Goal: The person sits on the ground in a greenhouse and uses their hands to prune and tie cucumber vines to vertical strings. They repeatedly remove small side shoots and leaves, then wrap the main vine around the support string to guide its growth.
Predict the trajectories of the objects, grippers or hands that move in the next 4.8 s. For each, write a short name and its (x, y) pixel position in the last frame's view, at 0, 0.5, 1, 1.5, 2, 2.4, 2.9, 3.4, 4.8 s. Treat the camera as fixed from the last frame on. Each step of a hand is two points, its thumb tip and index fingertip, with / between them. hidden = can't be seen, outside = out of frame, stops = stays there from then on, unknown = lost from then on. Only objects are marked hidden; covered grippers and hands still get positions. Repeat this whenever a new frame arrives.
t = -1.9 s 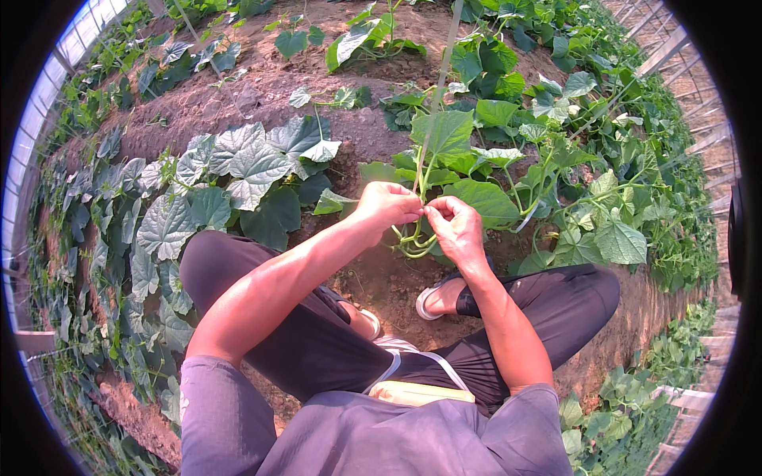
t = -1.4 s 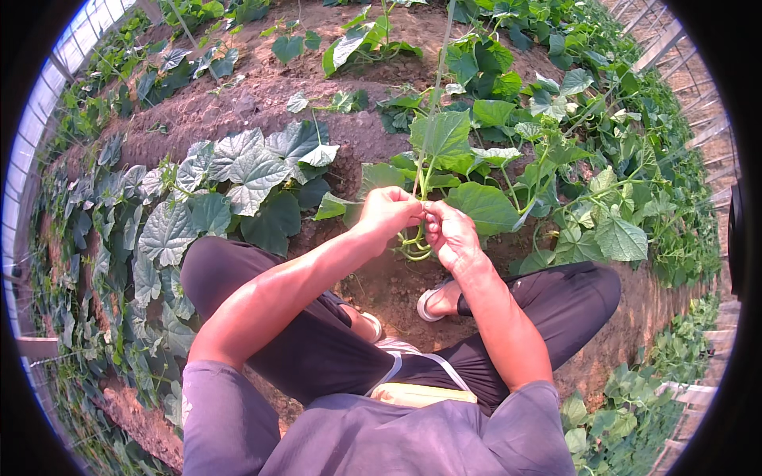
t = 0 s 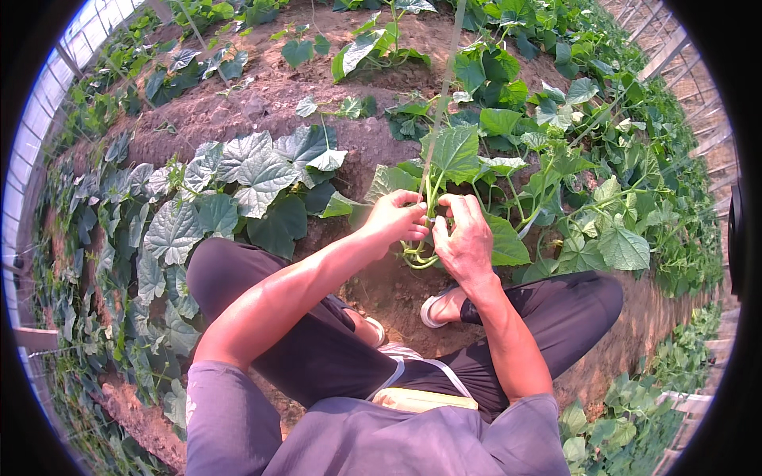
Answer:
cucumber vine with curled stem: (430, 205) (435, 216) (423, 198) (419, 202) (435, 189) (419, 185) stops
pale support string: (450, 71) (473, 74) (479, 52) (410, 32) (384, 25) (435, 15) (435, 15) (435, 15) hidden
broad-leaved cucumber vine: (196, 200) (196, 200) (196, 200) (196, 200) (196, 200) (196, 200) (196, 200) (196, 200) (188, 246)
left hand: (426, 205)/(424, 206) (435, 215)/(433, 217) (425, 213)/(415, 203) (432, 161)/(418, 159) (420, 126)/(422, 136) (397, 133)/(397, 125) (411, 297)/(408, 288) (426, 221)/(426, 218) (196, 260)/(198, 258)
right hand: (441, 219)/(446, 206) (443, 199)/(454, 191) (432, 206)/(430, 188) (425, 220)/(429, 202) (446, 184)/(449, 173) (462, 214)/(463, 186) (605, 297)/(609, 284) (316, 398)/(299, 392) (235, 230)/(223, 218)

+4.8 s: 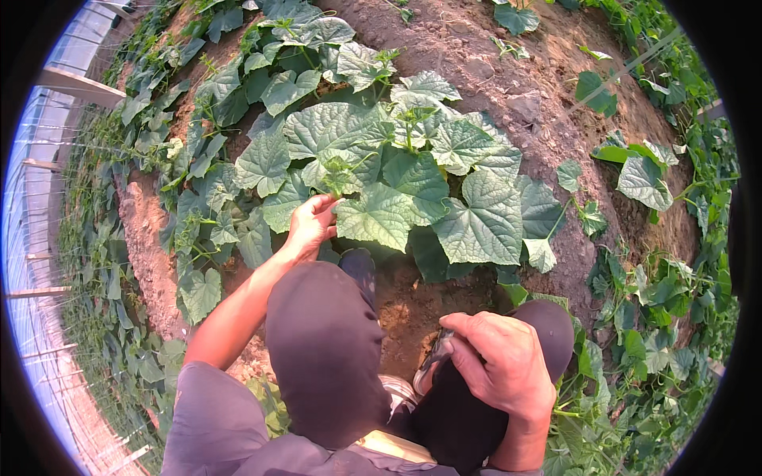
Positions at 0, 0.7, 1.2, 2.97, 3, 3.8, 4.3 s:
broad-leaved cucumber vine: (339, 181) (366, 101) (338, 98) (344, 94) stops
slender cucumber vine: (441, 149) (441, 149) (441, 149) (528, 191) (527, 193) (525, 183) (520, 182)
left hand: (337, 205)/(339, 199) (367, 96)/(361, 90) (312, 96)/(309, 94) (508, 208)/(498, 202) (511, 208)/(499, 203) (523, 198)/(510, 197) (518, 199)/(504, 198)
right hand: (452, 346)/(454, 325) (432, 357)/(440, 342) (415, 230)/(419, 218) (553, 248)/(574, 243) (528, 251)/(542, 246) (476, 225)/(475, 220) (474, 223)/(470, 222)

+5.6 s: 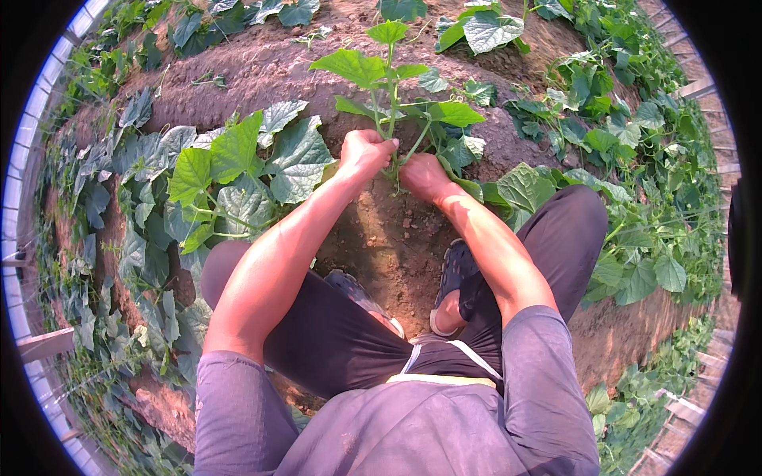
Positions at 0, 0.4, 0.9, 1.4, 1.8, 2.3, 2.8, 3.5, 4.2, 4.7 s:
slender cucumber vine: (392, 121) (390, 121) (393, 123) (399, 121) (384, 122) (398, 117) (392, 119) (384, 121) (393, 118) (421, 122)
left hand: (396, 142)/(387, 152) (394, 143)/(385, 153) (395, 146)/(385, 156) (398, 146)/(388, 155) (390, 145)/(380, 155) (403, 135)/(393, 145) (399, 132)/(390, 142) (393, 128)/(383, 134) (401, 131)/(391, 140) (415, 149)/(409, 143)
right hand: (402, 176)/(401, 174) (410, 172)/(408, 167) (399, 178)/(407, 179) (400, 174)/(409, 172) (430, 134)/(433, 126) (415, 225)/(424, 225) (419, 197)/(427, 188) (407, 208)/(407, 186) (402, 195)/(404, 191) (399, 180)/(402, 173)

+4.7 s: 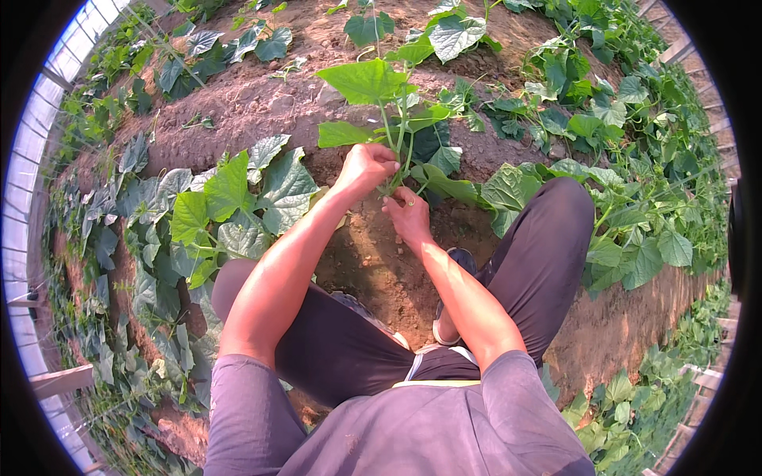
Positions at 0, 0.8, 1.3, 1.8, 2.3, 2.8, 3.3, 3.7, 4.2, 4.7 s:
slender cucumber vine: (399, 140) (379, 149) (399, 149) (396, 152) (391, 148) (394, 149) (397, 151) (416, 152) (393, 145) (409, 154)
left hand: (396, 168)/(390, 163) (379, 203)/(378, 199) (378, 201)/(381, 189) (355, 201)/(351, 200) (390, 189)/(387, 185) (393, 192)/(388, 191) (394, 193)/(392, 189) (390, 176)/(392, 161) (384, 168)/(385, 166) (403, 182)/(404, 167)
right hand: (386, 200)/(389, 193) (384, 208)/(385, 205) (386, 198)/(386, 195) (387, 199)/(390, 199) (398, 197)/(401, 190) (407, 184)/(408, 169) (401, 201)/(410, 203) (405, 181)/(407, 182) (398, 174)/(398, 174) (401, 179)/(403, 182)

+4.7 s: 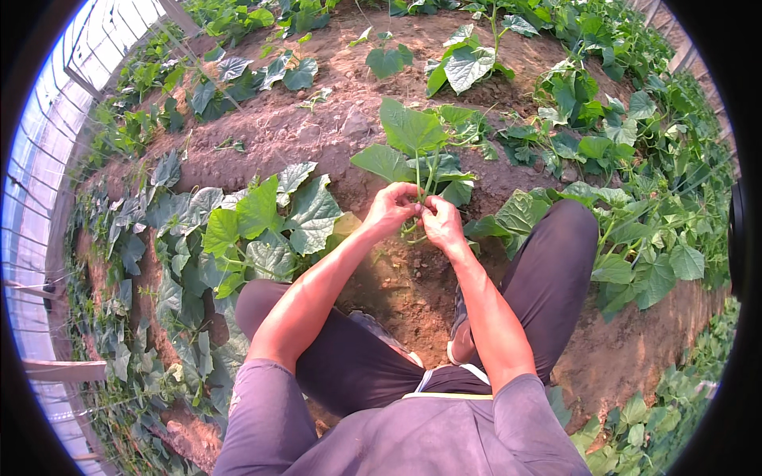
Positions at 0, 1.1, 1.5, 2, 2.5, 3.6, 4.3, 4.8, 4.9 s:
slender cucumber vine: (423, 182) (405, 179) (407, 183) (413, 184) (414, 183) (406, 190) (414, 187) (420, 181) (418, 182)
left hand: (418, 208)/(419, 194) (405, 204)/(397, 202) (405, 202)/(400, 202) (410, 205)/(401, 202) (403, 175)/(403, 165) (400, 192)/(399, 182) (402, 177)/(403, 167) (411, 209)/(410, 200) (410, 206)/(409, 200)
right hand: (415, 205)/(418, 209) (398, 225)/(401, 219) (416, 204)/(419, 198) (420, 187)/(428, 175) (413, 186)/(418, 185) (424, 192)/(424, 180) (409, 200)/(414, 193) (430, 174)/(434, 167) (444, 155)/(457, 128)

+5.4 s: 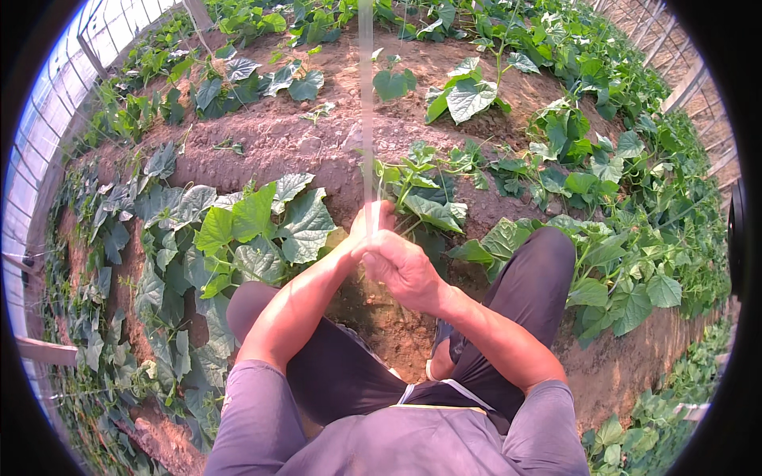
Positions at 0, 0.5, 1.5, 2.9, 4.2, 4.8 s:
slender cucumber vine: (402, 196) (405, 204) (400, 208) (410, 205) (418, 207) (409, 209)
pale support string: (367, 119) (408, 112) (377, 104) (395, 99) (405, 107) (394, 101)
left hand: (394, 214)/(388, 211) (395, 220)/(396, 214) (394, 208)/(391, 209) (406, 218)/(399, 221) (408, 221)/(407, 222) (400, 210)/(399, 212)
right hand: (366, 254)/(358, 254) (399, 228)/(395, 240) (414, 217)/(423, 204) (408, 223)/(405, 215) (411, 214)/(409, 216) (414, 227)/(413, 225)

